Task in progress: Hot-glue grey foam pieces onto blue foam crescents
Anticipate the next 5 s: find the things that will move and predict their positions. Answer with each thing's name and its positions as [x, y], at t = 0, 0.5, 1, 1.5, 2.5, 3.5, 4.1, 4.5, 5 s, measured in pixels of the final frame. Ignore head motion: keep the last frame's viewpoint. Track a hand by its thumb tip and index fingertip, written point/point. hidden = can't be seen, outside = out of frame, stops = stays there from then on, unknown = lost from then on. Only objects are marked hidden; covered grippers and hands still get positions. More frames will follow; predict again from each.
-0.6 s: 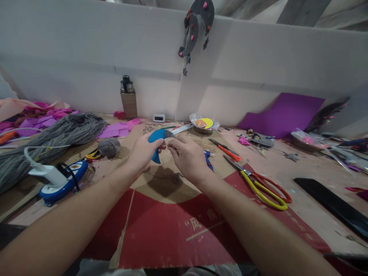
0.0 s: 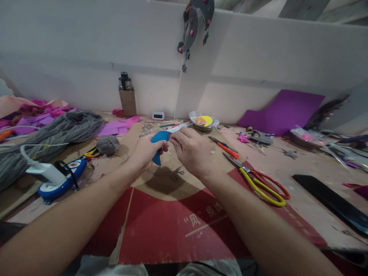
blue foam crescent with grey wrapped tip: [160, 137] [164, 141] [166, 142] [169, 142] [167, 138] [163, 135] [163, 136] [172, 131] [166, 132]
grey yarn strand: [178, 170] [178, 170] [180, 170] [184, 166] [185, 166] [185, 165] [187, 164] [144, 161] [179, 166]
left hand: [167, 143]/[166, 141] [172, 146]/[172, 145] [169, 150]/[172, 148] [171, 149]/[173, 147] [176, 143]/[170, 143] [174, 140]/[168, 142] [175, 142]/[169, 143] [165, 130]/[158, 125] [168, 132]/[167, 138]
right hand: [173, 139]/[172, 141] [174, 135]/[176, 140] [176, 133]/[180, 138] [178, 131]/[180, 137] [174, 135]/[179, 135] [174, 133]/[179, 141] [172, 133]/[179, 142] [181, 129]/[181, 133] [174, 146]/[169, 144]

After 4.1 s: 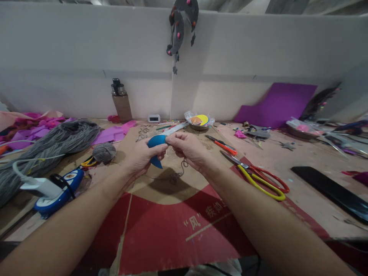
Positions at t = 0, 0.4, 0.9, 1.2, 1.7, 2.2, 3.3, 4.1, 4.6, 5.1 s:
blue foam crescent with grey wrapped tip: [157, 141] [166, 135] [160, 137] [152, 129] [152, 131] [150, 132] [139, 127] [141, 133] stops
blue hot glue gun: hidden hidden hidden hidden [204, 152] [204, 152] [195, 155] [198, 129] [200, 133] [182, 144]
grey yarn strand: [182, 168] [140, 168] [175, 170] [175, 170] [175, 172] [176, 173] [166, 173] stops
left hand: [169, 146]/[164, 147] [158, 135]/[152, 130] [161, 136]/[162, 142] [158, 134]/[159, 141] [157, 136]/[159, 146] [161, 138]/[160, 140] [152, 132]/[149, 136] [154, 136]/[148, 139] stops
right hand: [165, 138]/[173, 146] [174, 132]/[175, 136] [168, 150]/[164, 148] [167, 147]/[163, 139] [164, 147]/[166, 148] [166, 144]/[166, 145] [198, 162]/[204, 165] [195, 141]/[198, 140] [193, 143]/[195, 137] [182, 155]/[180, 151]

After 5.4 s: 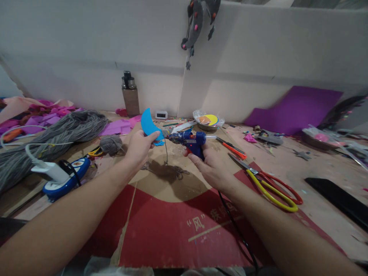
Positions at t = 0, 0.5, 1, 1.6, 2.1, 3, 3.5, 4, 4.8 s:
right hand: [189, 153]/[187, 149] [189, 153]/[187, 145] [191, 151]/[188, 143] [190, 153]/[187, 145] [191, 151]/[188, 142] [190, 153]/[188, 147] [192, 151]/[189, 141] stops

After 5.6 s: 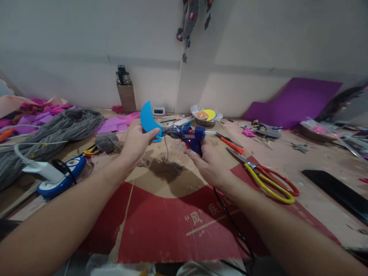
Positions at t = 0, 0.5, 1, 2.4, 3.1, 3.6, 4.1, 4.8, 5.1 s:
blue foam crescent with grey wrapped tip: [148, 121] [148, 121] hidden [145, 123] [159, 126] [164, 128] [165, 128] [166, 128] [168, 127]
blue hot glue gun: [191, 134] [191, 134] [203, 128] [211, 146] stops
grey yarn strand: [171, 164] [171, 164] hidden [177, 163] [182, 161] stops
right hand: [188, 149]/[186, 139] [187, 148]/[186, 138] [197, 139]/[197, 136] [170, 136]/[168, 140] [174, 134]/[178, 141] [175, 133]/[181, 137] [174, 132]/[182, 138] [172, 134]/[177, 141] [172, 133]/[178, 143]

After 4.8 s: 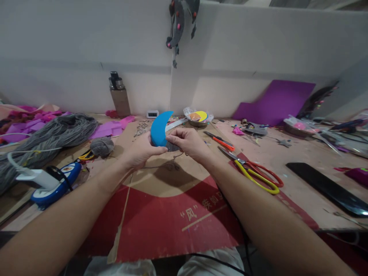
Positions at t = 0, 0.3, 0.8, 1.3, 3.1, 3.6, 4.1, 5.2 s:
blue foam crescent with grey wrapped tip: [159, 130] [161, 130] [166, 127] [163, 126] [131, 127] [105, 119] [135, 131] [147, 136]
blue hot glue gun: [202, 145] [202, 145] [202, 145] [202, 145] [202, 145] [202, 145] [202, 145] [199, 126]
grey yarn strand: [174, 159] [174, 161] [174, 159] [178, 156] [177, 162] [159, 160] [145, 157] [159, 168]
left hand: [171, 149]/[169, 136] [169, 148]/[167, 128] [173, 145]/[167, 147] [168, 145]/[164, 147] [136, 124]/[136, 121] [108, 116]/[105, 113] [136, 123]/[137, 121] [155, 134]/[153, 135]
right hand: [165, 136]/[171, 142] [165, 135]/[171, 144] [170, 131]/[174, 139] [170, 128]/[173, 138] [163, 141]/[163, 148] [198, 131]/[194, 139] [177, 140]/[178, 139] [191, 138]/[195, 133]

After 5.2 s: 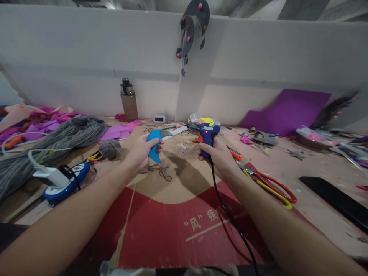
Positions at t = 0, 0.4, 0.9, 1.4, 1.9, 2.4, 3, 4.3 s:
blue hot glue gun: [206, 133] [194, 139] [189, 144] [188, 144] [190, 142] stops
left hand: [162, 139]/[160, 139] [165, 142]/[159, 141] [166, 143]/[160, 140] [166, 144]/[161, 140] [168, 147]/[163, 142] stops
right hand: [198, 144]/[202, 140] [190, 155]/[190, 146] [187, 159]/[186, 146] [188, 159]/[186, 148] [190, 157]/[188, 147] stops

